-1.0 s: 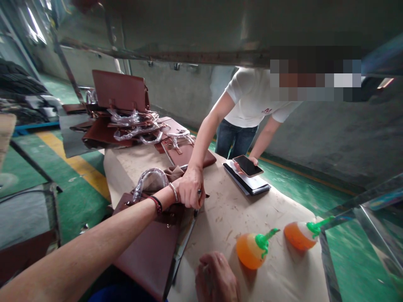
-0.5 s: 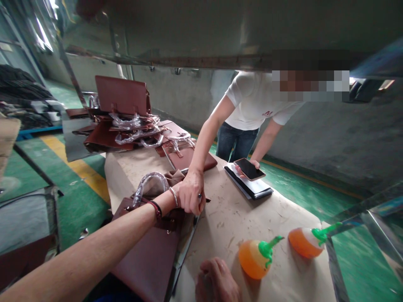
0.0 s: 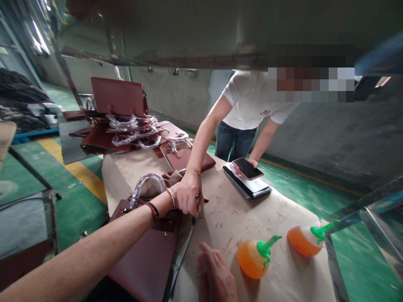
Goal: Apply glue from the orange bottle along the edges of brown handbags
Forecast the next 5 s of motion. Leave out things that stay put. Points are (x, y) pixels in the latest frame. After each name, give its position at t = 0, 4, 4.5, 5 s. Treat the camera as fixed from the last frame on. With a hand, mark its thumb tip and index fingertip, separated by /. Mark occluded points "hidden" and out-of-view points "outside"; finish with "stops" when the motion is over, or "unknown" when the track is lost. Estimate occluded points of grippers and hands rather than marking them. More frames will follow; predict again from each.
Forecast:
brown leather handbag with tan lining: (153, 242) (126, 235) (162, 217) (163, 198)
orange glue bottle with green nozzle: (253, 258) (253, 258) (253, 258) (257, 268)
left hand: (189, 198)/(193, 211) (169, 197)/(166, 198) (198, 184)/(201, 180) (195, 170)/(197, 167)

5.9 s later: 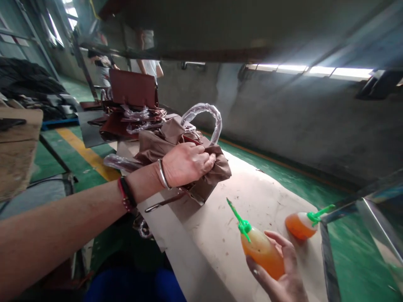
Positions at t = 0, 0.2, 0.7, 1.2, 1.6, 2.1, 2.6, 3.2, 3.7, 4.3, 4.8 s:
brown leather handbag with tan lining: (179, 170) (182, 166) (186, 164) (185, 164) (185, 163) (183, 164) (181, 165) (178, 167) (172, 175) (168, 191) (173, 186)
orange glue bottle with green nozzle: (261, 251) (253, 240) (237, 204) (232, 203) (234, 203) (236, 200) (234, 202) (233, 209) (226, 211) (227, 216) (231, 223)
left hand: (208, 162)/(213, 160) (211, 159)/(215, 157) (212, 155)/(214, 153) (212, 158)/(215, 155) (212, 158)/(215, 156) (208, 160)/(212, 158) (204, 163)/(210, 162) (193, 166)/(208, 167) (194, 177)/(202, 173) (175, 191)/(190, 191) (168, 202)/(185, 198)
right hand: (252, 250)/(265, 233) (245, 239)/(256, 226) (230, 211)/(241, 201) (228, 210)/(234, 200) (229, 208)/(234, 203) (230, 206)/(234, 203) (228, 208)/(231, 204) (224, 218)/(227, 211) (223, 213)/(228, 209) (222, 217)/(226, 212) (219, 227)/(223, 219)

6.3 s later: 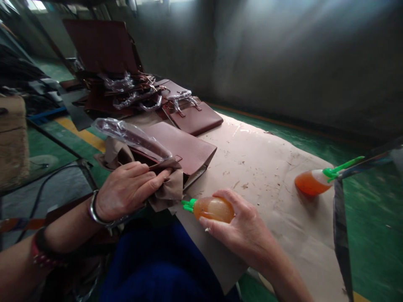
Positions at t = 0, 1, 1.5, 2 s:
orange glue bottle with green nozzle: (213, 211) (203, 220) stops
left hand: (155, 179)/(170, 176) (157, 185)/(174, 179) (157, 183)/(178, 177) (160, 183)/(178, 176)
right hand: (207, 213)/(210, 198) (198, 226)/(201, 208) (197, 226)/(203, 214) (196, 228)/(202, 213)

